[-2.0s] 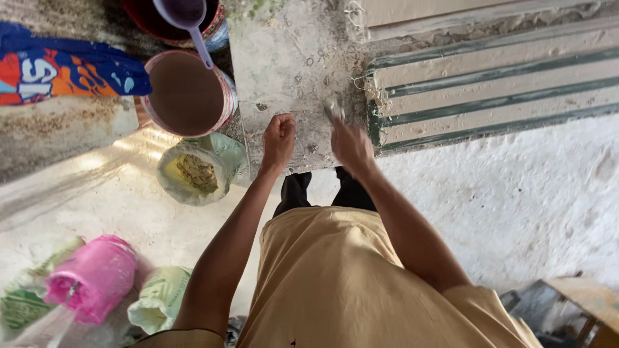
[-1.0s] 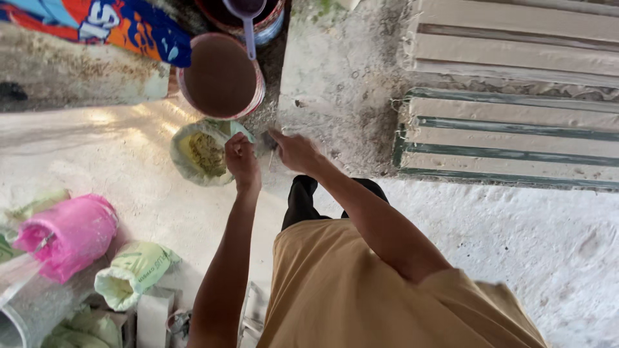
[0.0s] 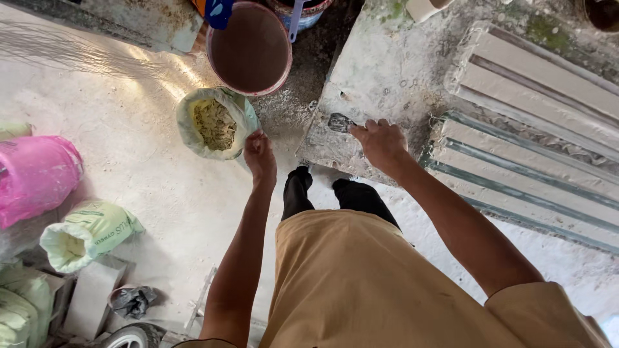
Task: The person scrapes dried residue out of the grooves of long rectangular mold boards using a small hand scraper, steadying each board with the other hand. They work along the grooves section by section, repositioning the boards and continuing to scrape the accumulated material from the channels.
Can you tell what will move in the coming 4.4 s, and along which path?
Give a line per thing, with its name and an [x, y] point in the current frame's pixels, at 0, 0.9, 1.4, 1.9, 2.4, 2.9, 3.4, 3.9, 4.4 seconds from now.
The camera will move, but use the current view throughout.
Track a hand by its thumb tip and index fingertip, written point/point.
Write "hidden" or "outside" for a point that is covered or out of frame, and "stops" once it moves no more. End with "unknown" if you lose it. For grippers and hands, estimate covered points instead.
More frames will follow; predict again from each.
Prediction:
small metal hand scraper with red handle: [348, 126] [322, 134] [406, 233] [422, 192] [415, 169] [417, 169] [431, 168] [413, 165] [406, 168]
left hand: [264, 130]/[261, 125] [261, 143]/[258, 138] [381, 156]/[375, 144] [410, 177]/[404, 175] [400, 181]/[395, 181] [395, 170]/[390, 167] [413, 135]/[408, 120] [392, 168]/[378, 149] [416, 145]/[404, 148]
right hand: [364, 139]/[350, 124] [326, 144]/[331, 155] [401, 229]/[404, 222] [412, 207]/[423, 196] [412, 188]/[412, 172] [415, 190]/[414, 174] [438, 183]/[429, 169] [412, 185]/[409, 170] [395, 188]/[399, 171]

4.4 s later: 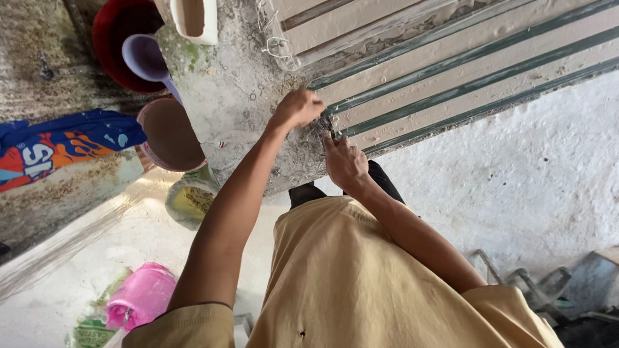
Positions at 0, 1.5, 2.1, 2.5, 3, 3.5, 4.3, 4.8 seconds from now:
small metal hand scraper with red handle: [332, 129] [329, 127] [325, 111] [332, 118] [325, 134] [355, 112] [339, 119] [380, 170]
left hand: [321, 103]/[317, 112] [346, 89]/[337, 96] [344, 87]/[329, 85] [342, 83]/[327, 81] [311, 96]/[303, 108] [329, 125]/[318, 123] [321, 137]/[318, 138] [292, 146]/[286, 159]
right hand: [333, 155]/[329, 134] [325, 139]/[324, 122] [323, 137]/[329, 121] [332, 142]/[334, 129] [333, 152]/[331, 141] [354, 137]/[356, 119] [341, 131]/[340, 115] [377, 181]/[380, 181]

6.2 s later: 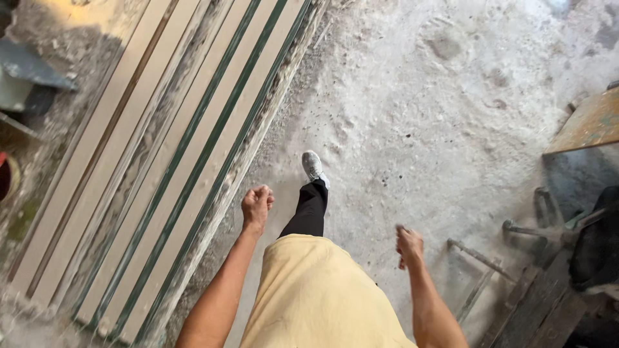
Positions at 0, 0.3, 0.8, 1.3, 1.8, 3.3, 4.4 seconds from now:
small metal hand scraper with red handle: [401, 237] [398, 162] [425, 101] [467, 5] outside [298, 19] [459, 4]
left hand: [267, 183]/[270, 188] [294, 126]/[294, 133] [311, 48]/[288, 33] [302, 45]/[279, 45] [294, 36]/[279, 32] [296, 18]/[284, 9] [296, 37]/[291, 43]
right hand: [396, 222]/[395, 235] [386, 155]/[392, 160] [417, 87]/[419, 89] [454, 1]/[454, 9] outside [305, 33]/[294, 19] [451, 4]/[455, 7]

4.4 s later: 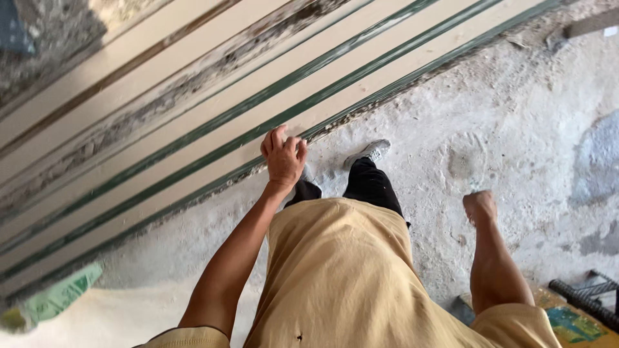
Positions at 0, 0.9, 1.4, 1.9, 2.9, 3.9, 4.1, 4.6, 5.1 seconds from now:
small metal hand scraper with red handle: [475, 196] [510, 116] [612, 47] outside outside outside outside outside outside
long green-framed mold board: [251, 121] [251, 121] [251, 121] [251, 121] [251, 121] [414, 24] [401, 31] [386, 33] [447, 15]
left hand: [306, 141]/[298, 142] [445, 27]/outside outside outside outside [423, 35]/[425, 44] [408, 42]/[410, 48] [413, 45]/[410, 54] [452, 15]/[414, 45]
right hand: [469, 192]/[472, 192] [508, 109]/[503, 110] [614, 44]/[609, 43] outside outside outside outside outside outside

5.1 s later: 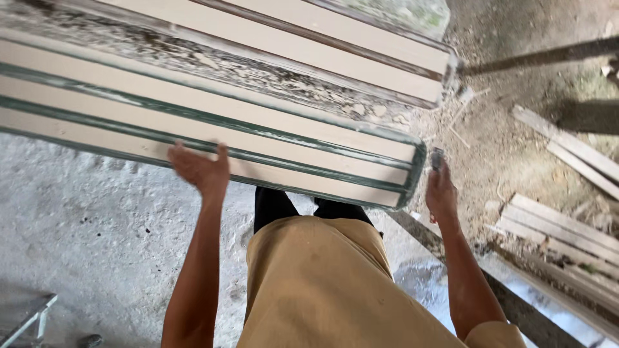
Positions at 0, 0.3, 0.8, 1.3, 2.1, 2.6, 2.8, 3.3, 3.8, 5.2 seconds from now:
small metal hand scraper with red handle: [437, 166] [413, 188] [399, 207] [373, 230] [385, 214] [389, 186] [392, 179] [401, 168] [430, 108] [351, 111]
left hand: [226, 141]/[176, 138] [301, 141]/[244, 118] [293, 144]/[231, 119] [356, 199]/[346, 151] [364, 225]/[359, 167] [359, 225]/[354, 169] [358, 225]/[352, 170] [361, 223]/[358, 170] [373, 218]/[369, 168] [334, 157]/[279, 120]
right hand: [429, 170]/[442, 156] [406, 191]/[417, 179] [402, 205]/[392, 209] [383, 229]/[370, 226] [392, 215]/[379, 222] [393, 191]/[380, 203] [399, 180]/[387, 191] [407, 170]/[398, 182] [432, 131]/[426, 121] [359, 116]/[352, 113]

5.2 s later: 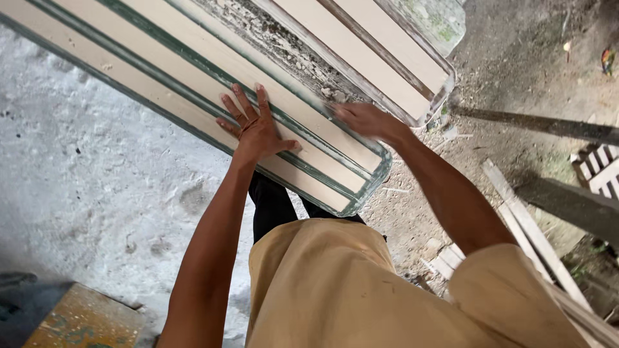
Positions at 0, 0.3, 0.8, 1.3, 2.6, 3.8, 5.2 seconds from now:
small metal hand scraper with red handle: [334, 107] [365, 99] [397, 115] [315, 65] [376, 132] [257, 28] [265, 47]
left hand: [299, 147]/[255, 86] [298, 146]/[254, 81] [300, 141]/[255, 76] [298, 138]/[257, 70] [300, 137]/[257, 71] [301, 136]/[255, 69] [306, 135]/[260, 71]
right hand: [339, 115]/[334, 110] [373, 115]/[370, 93] [396, 131]/[391, 116] [326, 78]/[329, 71] [381, 146]/[377, 133] [263, 39]/[266, 31] [269, 61]/[269, 49]

